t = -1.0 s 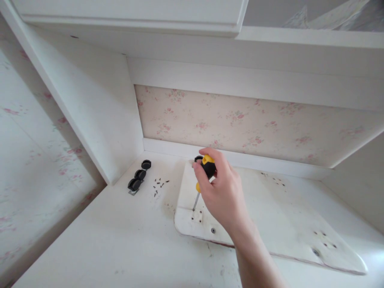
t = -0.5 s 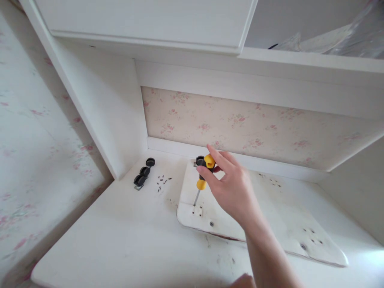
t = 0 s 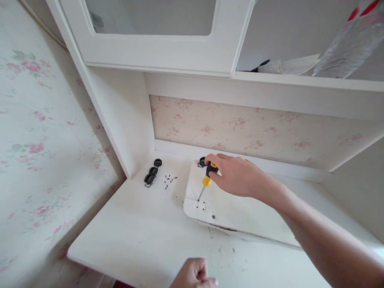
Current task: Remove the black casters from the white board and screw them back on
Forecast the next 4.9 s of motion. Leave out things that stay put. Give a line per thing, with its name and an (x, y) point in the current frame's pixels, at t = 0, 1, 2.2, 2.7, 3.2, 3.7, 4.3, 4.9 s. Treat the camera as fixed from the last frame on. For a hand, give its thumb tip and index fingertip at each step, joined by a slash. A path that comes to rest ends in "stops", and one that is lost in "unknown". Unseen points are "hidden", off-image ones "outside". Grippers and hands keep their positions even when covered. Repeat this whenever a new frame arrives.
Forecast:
yellow and black screwdriver: (207, 181) (212, 182) (253, 198) (268, 221) (269, 222) (261, 217) (261, 224) (250, 221)
black caster: (149, 180) (149, 179) (163, 182) (206, 197) (209, 197) stops
small dark screw: (198, 201) (199, 197) (213, 198) (221, 205) (221, 203) (219, 197) (213, 205) (208, 207)
right hand: (210, 170)/(208, 165) (215, 176)/(208, 169) (269, 196)/(270, 190) (291, 228)/(288, 221) (292, 228)/(289, 223) (283, 224)/(281, 218) (288, 232)/(284, 225) (272, 226)/(268, 219)

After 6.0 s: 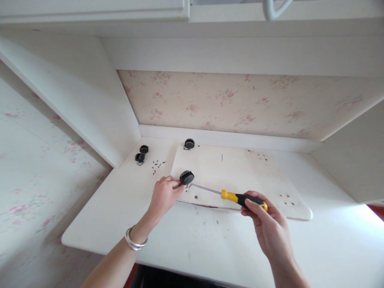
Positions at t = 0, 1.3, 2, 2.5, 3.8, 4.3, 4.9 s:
yellow and black screwdriver: (230, 196) (224, 205) (217, 216) (217, 216) hidden hidden (223, 209)
right hand: (248, 200)/(248, 195) (240, 217)/(244, 208) (233, 236)/(237, 231) (231, 237)/(236, 235) unknown

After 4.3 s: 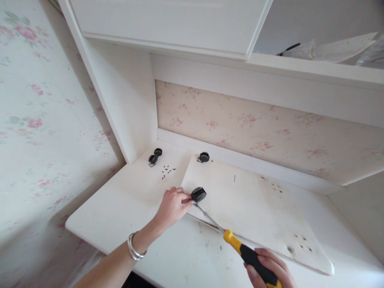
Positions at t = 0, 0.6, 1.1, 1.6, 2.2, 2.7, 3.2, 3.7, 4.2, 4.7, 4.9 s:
yellow and black screwdriver: hidden (235, 234) (233, 233) (233, 233) (234, 231) (231, 221) (230, 222) (229, 222) (229, 222) (233, 222) (231, 220)

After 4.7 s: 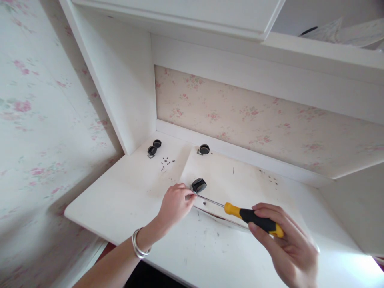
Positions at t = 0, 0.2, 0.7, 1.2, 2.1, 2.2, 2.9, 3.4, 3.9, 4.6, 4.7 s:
yellow and black screwdriver: (235, 211) (233, 209) (231, 207) (220, 194) (212, 182) (212, 181) (218, 184) stops
left hand: (195, 194)/(196, 199) (195, 194)/(195, 200) (193, 193)/(195, 199) (187, 199)/(189, 200) (190, 202)/(193, 196) (190, 202)/(192, 197) (193, 206)/(194, 196) (187, 205)/(193, 195) stops
right hand: (256, 222)/(257, 219) (253, 221)/(254, 217) (251, 222)/(250, 213) (236, 198)/(230, 195) (217, 176)/(218, 170) (218, 174)/(223, 169) (227, 179)/(236, 176) (225, 184)/(234, 181) (224, 183)/(230, 172) (225, 179)/(228, 172) (226, 179)/(234, 177)

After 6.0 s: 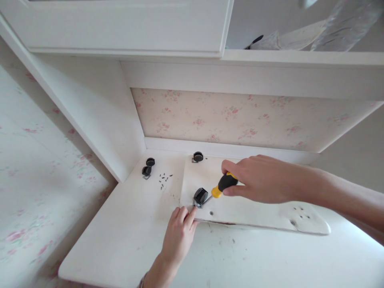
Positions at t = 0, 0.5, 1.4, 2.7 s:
yellow and black screwdriver: (217, 191) (214, 192) (213, 194) (205, 197)
right hand: (223, 186)/(230, 179) (218, 185)/(237, 182) (216, 191)/(223, 183) (210, 196)/(217, 189)

